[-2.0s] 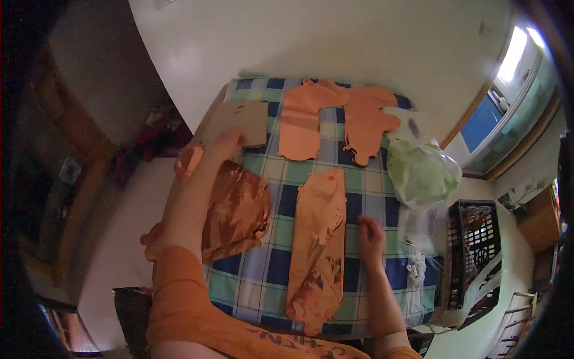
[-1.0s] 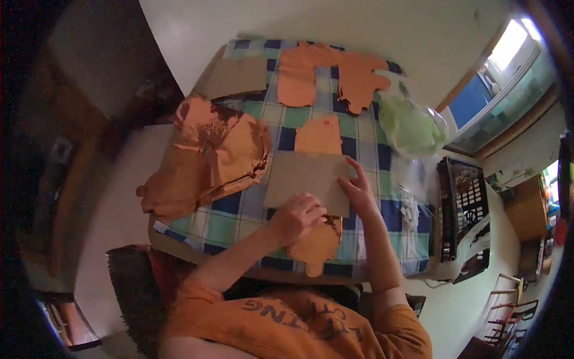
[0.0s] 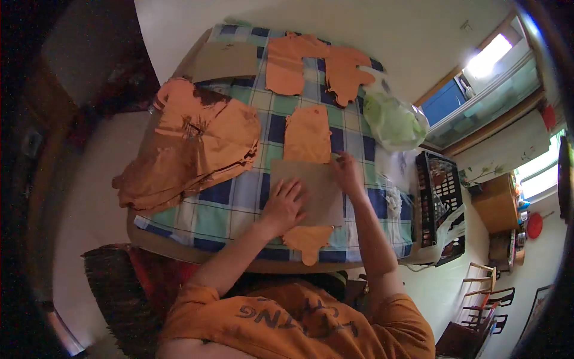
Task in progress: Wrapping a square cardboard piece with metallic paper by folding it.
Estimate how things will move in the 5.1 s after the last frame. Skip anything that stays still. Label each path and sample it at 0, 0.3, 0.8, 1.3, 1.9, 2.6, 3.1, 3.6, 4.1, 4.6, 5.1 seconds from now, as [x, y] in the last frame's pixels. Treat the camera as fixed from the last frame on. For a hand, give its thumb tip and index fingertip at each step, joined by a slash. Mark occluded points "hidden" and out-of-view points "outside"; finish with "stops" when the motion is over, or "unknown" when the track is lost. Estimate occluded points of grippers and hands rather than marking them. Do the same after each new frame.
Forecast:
square brown cardboard piece: [308, 192] [335, 195] stops
long copper metallic foil sheet: [308, 148] [312, 148] [306, 202] [302, 204] [311, 215] [317, 211] [319, 210] [315, 211] [314, 211] [312, 216] [315, 217]
left hand: [303, 214]/[304, 192] [304, 214]/[307, 193] [303, 216]/[306, 193] [297, 210]/[302, 189] [288, 170]/[285, 157] [299, 190]/[295, 169] stops
right hand: [327, 165]/[332, 155] [325, 150]/[327, 150] [343, 175]/[339, 170] [307, 184]/[304, 169] [306, 184]/[303, 168] [316, 242]/[313, 227] [328, 215]/[332, 210] [327, 204]/[333, 199] [325, 235]/[332, 231] [337, 207]/[343, 202] [324, 215]/[333, 208]

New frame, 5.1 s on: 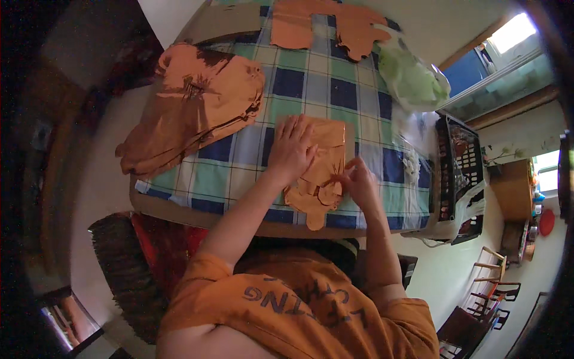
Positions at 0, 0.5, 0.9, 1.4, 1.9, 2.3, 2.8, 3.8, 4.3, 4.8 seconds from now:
square brown cardboard piece: [350, 151] [349, 153] [352, 125] [388, 179] [327, 183] [324, 180] [323, 192] stops
long copper metallic foil sheet: [319, 169] [319, 167] [322, 136] [318, 135] [314, 124] [314, 123] [307, 121] [316, 122] [309, 123] [308, 118]
left hand: [313, 145]/[309, 125] [312, 144]/[308, 123] [312, 115]/[309, 94] [289, 144]/[301, 134] [289, 148]/[297, 140] [284, 141]/[294, 129] [281, 124]/[275, 122] [314, 136]/[318, 116] [311, 147]/[316, 121] [314, 155]/[321, 121]
right hand: [338, 176]/[348, 169] [349, 162]/[355, 158] [360, 127]/[362, 127] [421, 192]/[419, 192] [359, 190]/[367, 178] [314, 185]/[313, 163] [312, 183]/[312, 163] [335, 150]/[338, 151] [324, 139]/[332, 143] [328, 116]/[330, 114]

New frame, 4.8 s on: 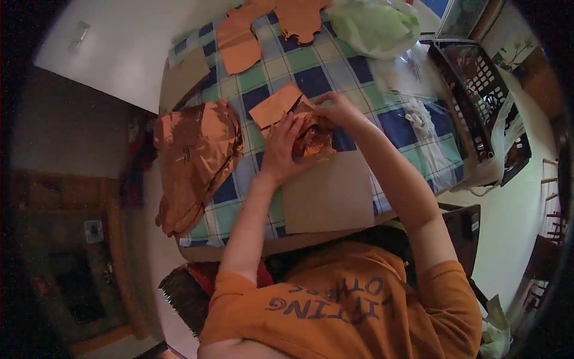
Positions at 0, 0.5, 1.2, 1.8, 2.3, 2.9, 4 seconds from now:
left hand: [314, 155]/[303, 120] [282, 129]/[284, 130] [280, 132]/[283, 126] [297, 140]/[298, 120] [305, 140]/[301, 123] [303, 139]/[299, 124] [299, 114]/[298, 98]
right hand: [311, 110]/[314, 105] [314, 110]/[320, 101] [303, 114]/[304, 111] [316, 151]/[306, 144] [353, 166]/[354, 148] [319, 119]/[323, 113] [315, 126]/[308, 117]

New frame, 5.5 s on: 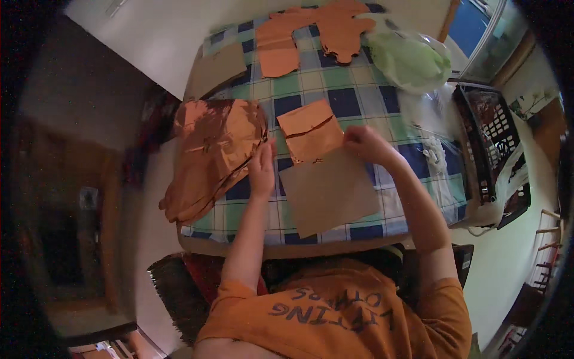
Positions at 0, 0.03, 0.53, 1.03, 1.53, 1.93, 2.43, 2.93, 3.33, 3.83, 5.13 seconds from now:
long copper metallic foil sheet: [310, 132] [310, 132] [310, 131] [310, 132] [306, 127] [320, 156] [332, 175] [334, 179] [330, 182] [331, 183] [337, 183]
left hand: [265, 145]/[273, 141] [268, 145]/[274, 141] [292, 141]/[283, 142] [293, 147]/[289, 147] [290, 144]/[287, 143] [296, 171]/[294, 162] [303, 183]/[305, 176] [306, 185]/[305, 175] [297, 175]/[293, 163] [330, 179]/[323, 157] [329, 185]/[316, 161]
right hand: [346, 146]/[346, 144] [346, 144]/[347, 142] [336, 177]/[331, 161] [336, 178]/[332, 161] [335, 178]/[331, 159] [336, 176]/[332, 158] [335, 180]/[330, 161] [339, 150]/[330, 142] [334, 171]/[327, 151] [335, 171]/[326, 152] [351, 166]/[349, 148]

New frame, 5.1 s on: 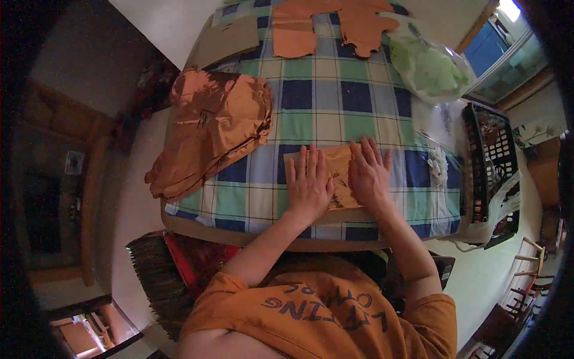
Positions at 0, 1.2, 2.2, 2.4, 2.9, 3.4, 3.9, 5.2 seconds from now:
left hand: [329, 179]/[320, 152] [329, 178]/[320, 150] [350, 168]/[338, 142] [348, 167]/[344, 143] [317, 171]/[313, 146] [302, 171]/[287, 147] [322, 184]/[313, 156] unknown
right hand: [355, 163]/[356, 144] [359, 163]/[365, 141] [358, 163]/[360, 142] [358, 164]/[360, 144] [358, 163]/[360, 143] [358, 164]/[359, 143] [359, 164]/[360, 144] [364, 221]/[357, 201]

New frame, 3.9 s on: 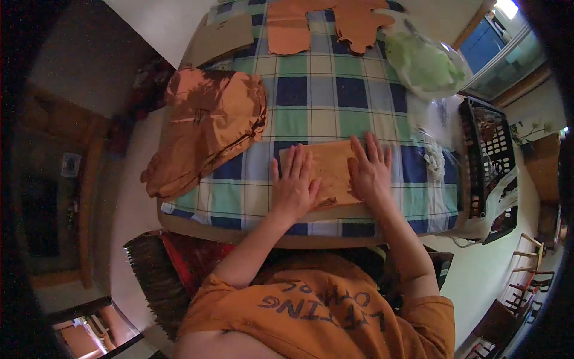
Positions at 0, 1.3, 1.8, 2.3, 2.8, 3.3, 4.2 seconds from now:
right hand: [354, 160]/[355, 140] [360, 217]/[353, 197] [362, 221]/[358, 201] [360, 226]/[354, 209] [380, 216]/[374, 198] unknown

